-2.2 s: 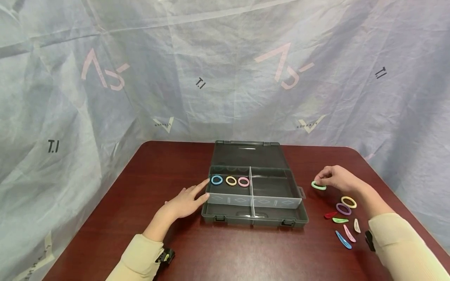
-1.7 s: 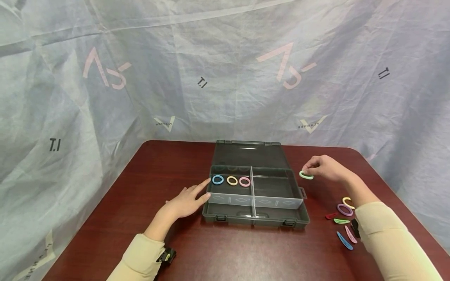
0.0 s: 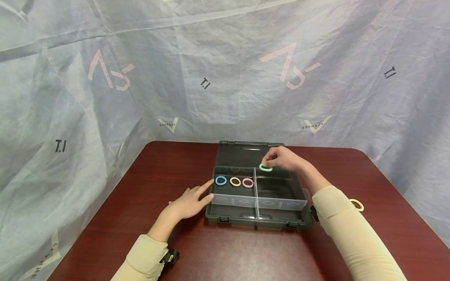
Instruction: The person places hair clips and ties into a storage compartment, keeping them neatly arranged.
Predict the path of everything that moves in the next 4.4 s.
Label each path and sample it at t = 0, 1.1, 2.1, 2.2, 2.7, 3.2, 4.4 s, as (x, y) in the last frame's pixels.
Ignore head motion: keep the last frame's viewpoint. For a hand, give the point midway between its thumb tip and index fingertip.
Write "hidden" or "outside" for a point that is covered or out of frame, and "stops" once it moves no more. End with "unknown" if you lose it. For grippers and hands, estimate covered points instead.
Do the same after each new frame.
light green hair tie: (266, 168) (240, 173) (226, 184) (226, 185) (223, 188) stops
right hand: (266, 165) (239, 170) (226, 181) (225, 181) (222, 186) (222, 188) (226, 177)

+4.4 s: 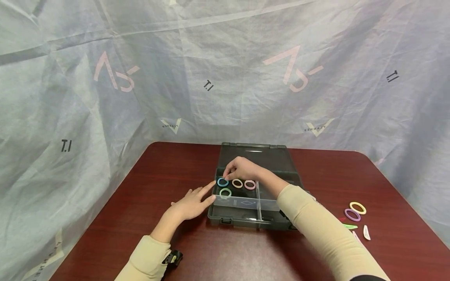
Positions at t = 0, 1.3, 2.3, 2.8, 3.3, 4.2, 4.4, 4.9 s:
yellow hair tie: (358, 208) (358, 208) (358, 208) (358, 208) (359, 209) (345, 191) (337, 185) (316, 173)
right hand: (228, 179) (284, 168) (349, 194) (356, 202) (356, 205) (343, 188) (335, 183) (314, 171)

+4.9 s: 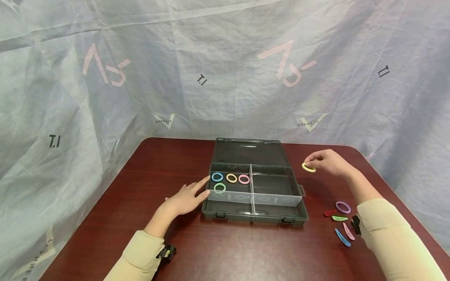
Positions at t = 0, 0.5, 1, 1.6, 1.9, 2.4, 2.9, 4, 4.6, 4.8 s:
yellow hair tie: (309, 167) (287, 162) (270, 161) (247, 162) (240, 167) (233, 176) (233, 182) (233, 187) stops
right hand: (307, 165) (286, 161) (269, 158) (246, 161) (238, 165) (232, 173) (232, 180) (230, 184) (236, 172) (245, 167)

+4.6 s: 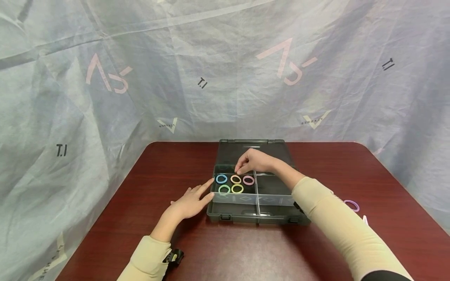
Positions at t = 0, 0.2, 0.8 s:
right hand: (240, 173) (249, 168) (294, 166)

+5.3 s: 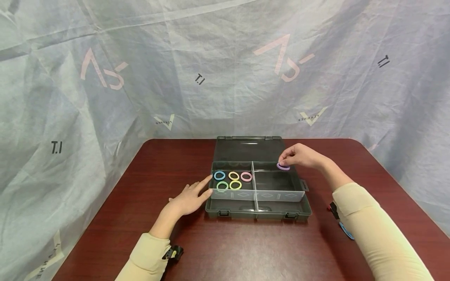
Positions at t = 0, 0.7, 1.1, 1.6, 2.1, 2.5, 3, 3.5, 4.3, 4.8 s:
purple hair tie: (283, 166) (259, 173) (258, 169) (248, 171) (246, 177) (246, 177) (246, 180) (247, 183) (248, 186) (247, 187)
right hand: (282, 165) (258, 171) (257, 167) (248, 170) (245, 174) (247, 175) (245, 178) (246, 180) stops

